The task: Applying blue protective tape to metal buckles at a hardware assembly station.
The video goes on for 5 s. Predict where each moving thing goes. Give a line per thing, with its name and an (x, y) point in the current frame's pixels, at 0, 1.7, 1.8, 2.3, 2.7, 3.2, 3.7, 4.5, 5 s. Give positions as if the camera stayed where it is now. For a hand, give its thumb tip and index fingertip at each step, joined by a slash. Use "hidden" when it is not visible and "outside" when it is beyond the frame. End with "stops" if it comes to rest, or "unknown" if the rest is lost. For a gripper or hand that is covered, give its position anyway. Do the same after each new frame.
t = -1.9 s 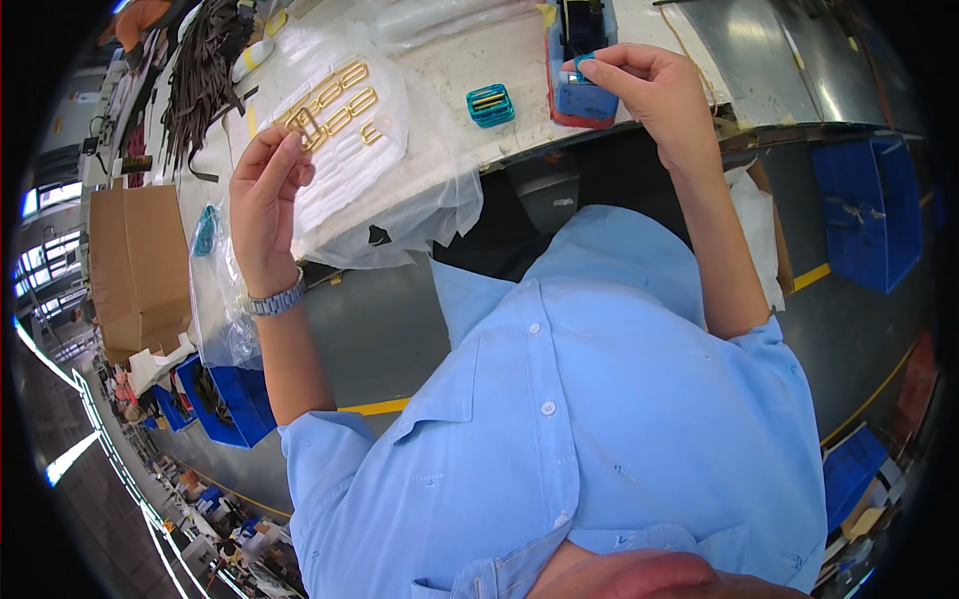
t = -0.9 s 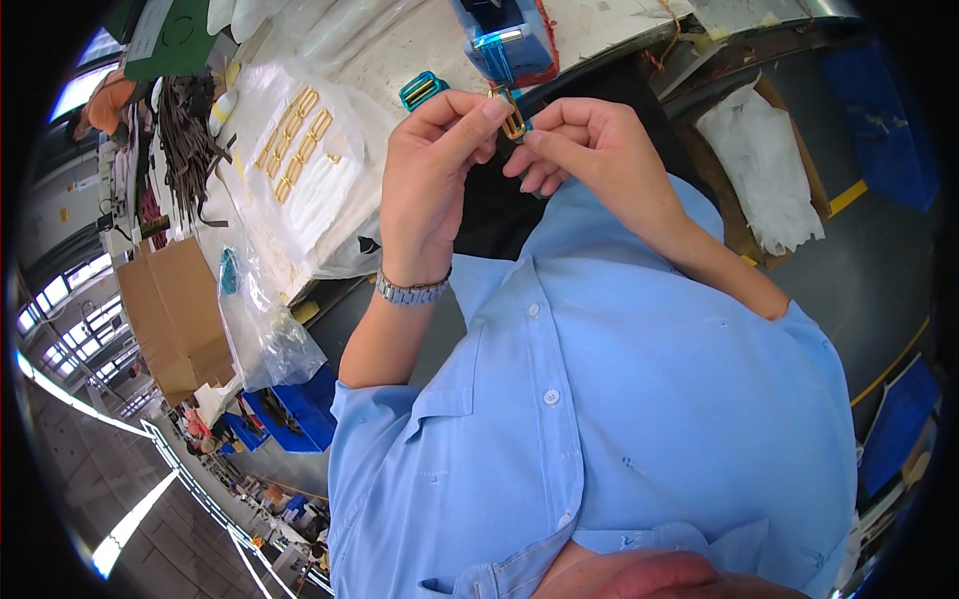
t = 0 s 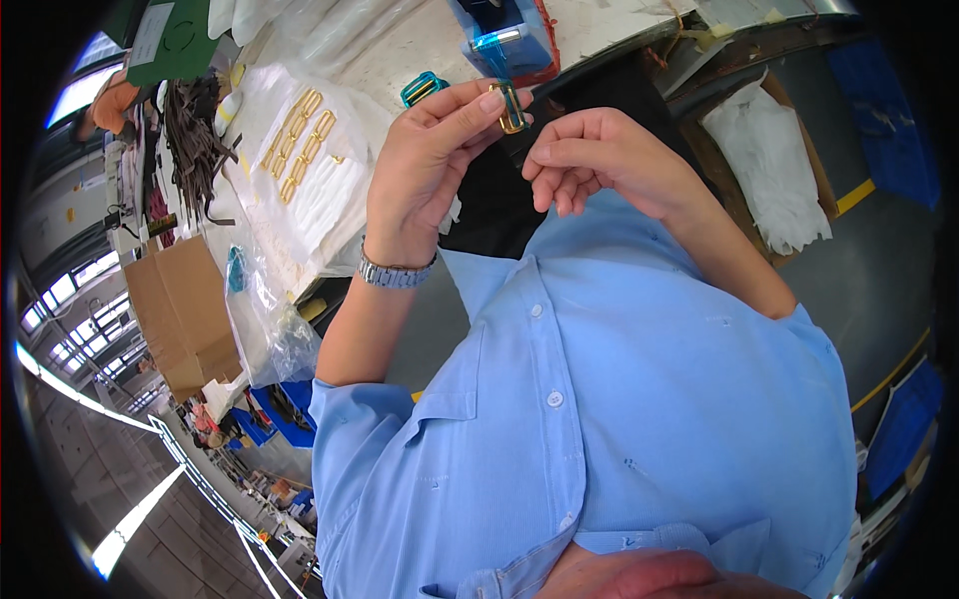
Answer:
gold metal buckle: (508, 108) (499, 89) (498, 87) (524, 109) (521, 109) (517, 96) (505, 98) (494, 78) (517, 92)
left hand: (484, 92)/(505, 87) (489, 85)/(507, 94) (489, 82)/(505, 92) (514, 131)/(530, 146) (520, 135)/(515, 125) (512, 117)/(512, 113) (490, 81)/(489, 108) (482, 105)/(479, 94) (516, 116)/(513, 111)
right hand: (538, 142)/(525, 166) (499, 119)/(492, 68) (498, 117)/(489, 74) (518, 141)/(512, 100) (516, 135)/(509, 107) (524, 114)/(519, 114) (513, 127)/(496, 81) (493, 103)/(488, 81) (507, 109)/(504, 106)

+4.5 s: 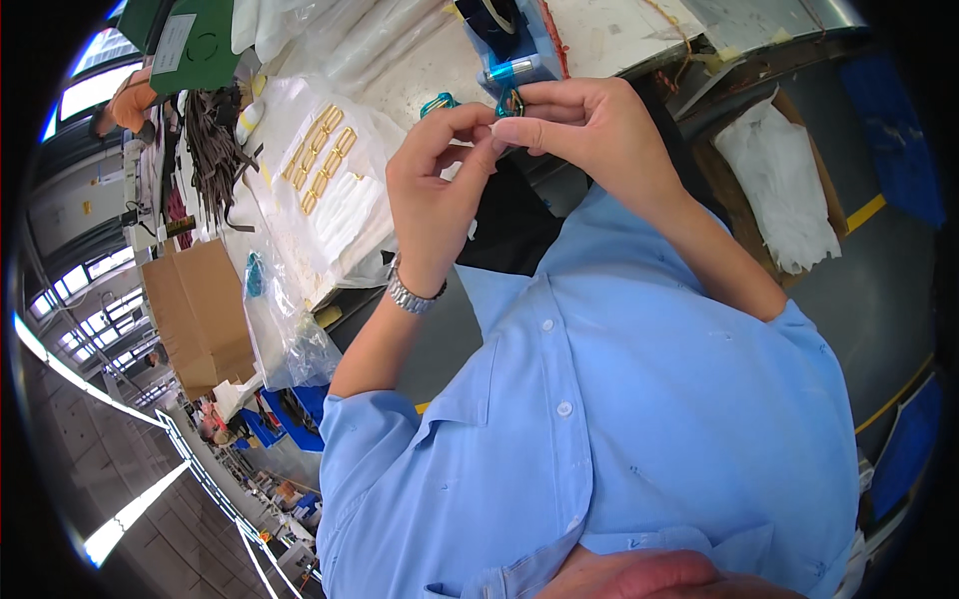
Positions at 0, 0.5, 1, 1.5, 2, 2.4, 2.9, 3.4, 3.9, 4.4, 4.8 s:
gold metal buckle: (509, 105) (532, 119) (528, 112) (520, 97) (537, 142) (521, 167) (514, 170) (473, 147) (444, 108) (453, 102) (444, 96)
stack of blue-taped buckles: (439, 105) (439, 105) (439, 105) (439, 105) (439, 105) (439, 105) (439, 105) (439, 105) (439, 105) (452, 107) (442, 84)
left hand: (498, 131)/(495, 119) (530, 142)/(527, 138) (527, 130)/(529, 120) (520, 110)/(528, 109) (529, 156)/(540, 155) (506, 179)/(520, 172) (500, 187)/(507, 173) (475, 175)/(458, 144) (446, 129)/(431, 92) (465, 119)/(451, 84) (456, 95)/(439, 63)
right hand: (508, 131)/(504, 108) (521, 138)/(519, 132) (537, 124)/(531, 113) (539, 124)/(530, 97) (548, 174)/(534, 130) (535, 190)/(502, 145) (522, 171)/(510, 166) (514, 172)/(511, 178) (539, 179)/(531, 179) (546, 171)/(536, 173) (598, 56)/(575, 48)

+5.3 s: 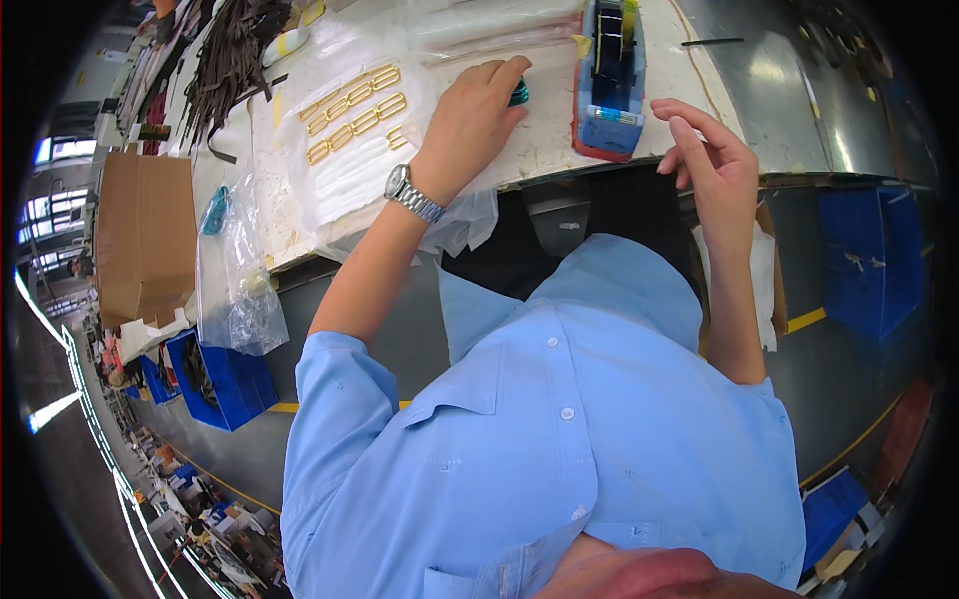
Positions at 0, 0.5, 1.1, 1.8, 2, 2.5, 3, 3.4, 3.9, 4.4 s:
gold metal buckle: (397, 139) (397, 139) (407, 131) (435, 108) (566, 186) (596, 192) (602, 182) (599, 181) (592, 185) (595, 164)
left hand: (525, 105)/(530, 63) (379, 107)/(375, 102) (401, 141)/(398, 135) (405, 107)/(420, 107) (544, 173)/(551, 177) (594, 180)/(591, 184) (597, 171)/(589, 181) (589, 178)/(592, 176) (581, 158)/(590, 174) (578, 146)/(584, 169)
right hand: (678, 120)/(658, 109) (626, 104)/(626, 115) (611, 103)/(608, 105) (611, 140)/(606, 145) (599, 201)/(590, 206) (602, 210)/(583, 202) (599, 199)/(583, 193) (597, 204)/(584, 191) (596, 224)/(594, 193) (591, 186)/(591, 150)

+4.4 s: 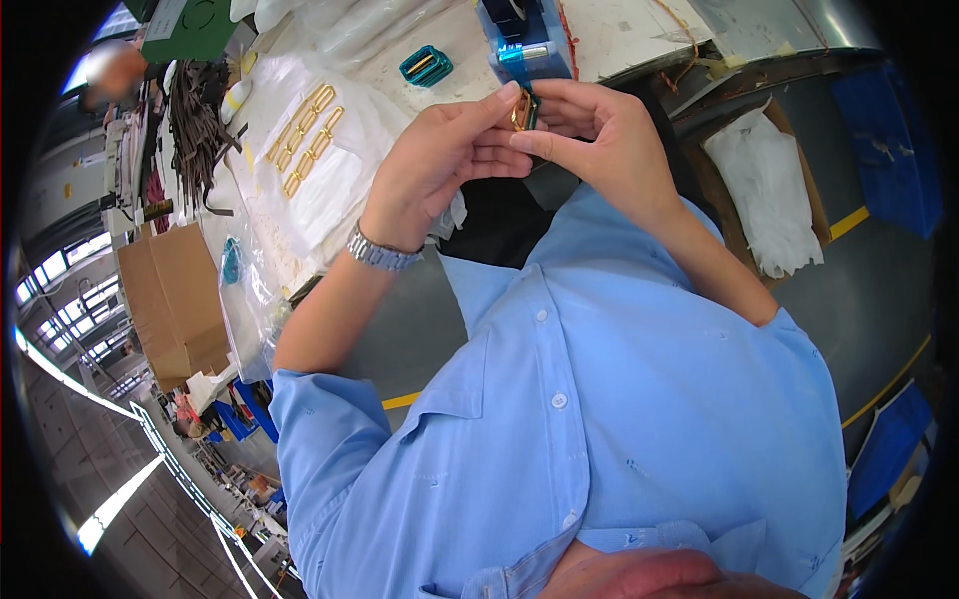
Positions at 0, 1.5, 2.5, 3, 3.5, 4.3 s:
gold metal buckle: (524, 111) (524, 102) (534, 109) (526, 91) (551, 141) (515, 162)
left hand: (505, 98)/(528, 117) (503, 107)/(507, 108) (530, 133)/(534, 118) (529, 118)/(523, 110) (546, 165)/(544, 156) (504, 173)/(492, 137)
right hand: (523, 136)/(518, 97) (527, 120)/(519, 107) (542, 97)/(518, 102) (522, 108)/(516, 88) (546, 154)/(547, 147) (523, 142)/(521, 157)

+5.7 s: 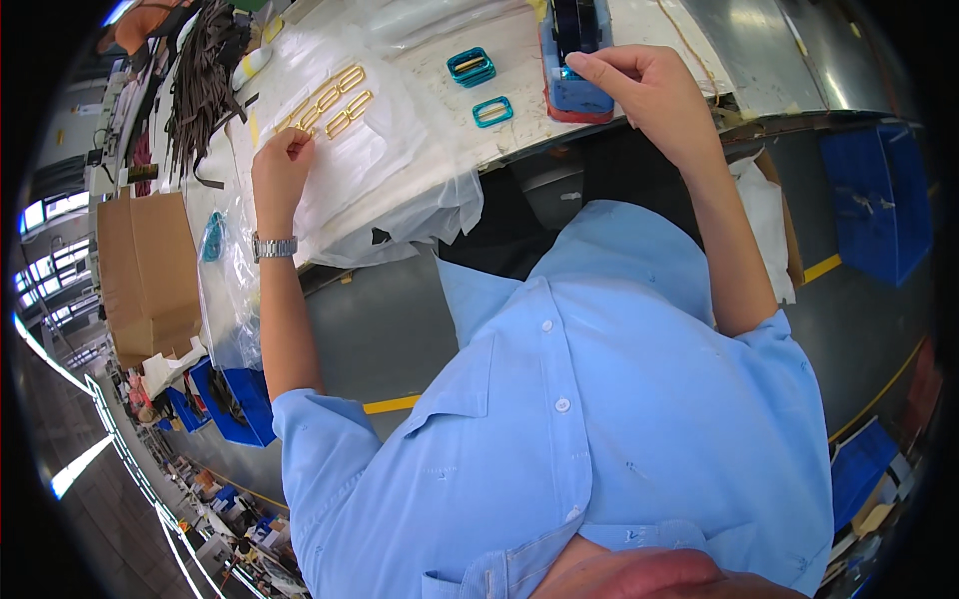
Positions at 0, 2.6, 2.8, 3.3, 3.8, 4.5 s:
gold metal buckle: (312, 136) (568, 166) (563, 162) (562, 151) (564, 132) (569, 132)
left hand: (305, 143)/(303, 137) (558, 157)/(571, 159) (553, 157)/(568, 163) (552, 145)/(569, 155) (561, 161)/(562, 150) (569, 127)/(570, 145)
right hand: (577, 62)/(577, 68) (580, 198)/(563, 189) (576, 206)/(565, 193) (570, 174)/(569, 115) (572, 144)/(561, 126) (583, 148)/(565, 140)

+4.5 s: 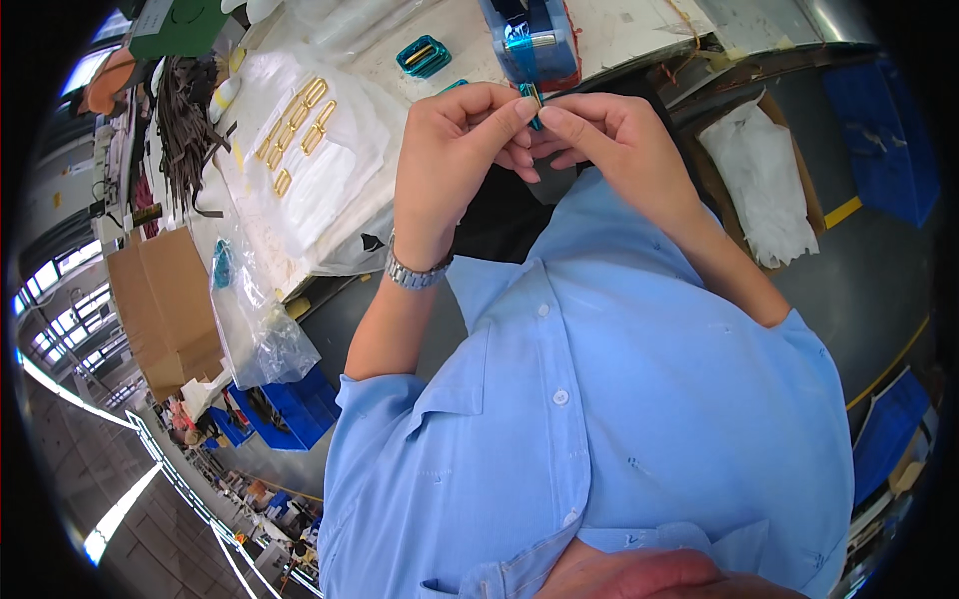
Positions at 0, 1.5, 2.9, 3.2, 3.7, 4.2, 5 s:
gold metal buckle: (532, 105) (527, 85) (542, 93) (543, 94) (541, 92) (541, 83) (538, 136)
left hand: (526, 100)/(535, 118) (504, 114)/(496, 103) (521, 98)/(545, 87) (525, 98)/(549, 87) (551, 126)/(541, 108) (543, 105)/(538, 99) (537, 150)/(539, 167)
right hand: (545, 120)/(529, 113) (528, 109)/(517, 89) (548, 105)/(532, 120) (548, 110)/(535, 121) (556, 92)/(535, 116) (558, 80)/(537, 65) (550, 137)/(538, 120)

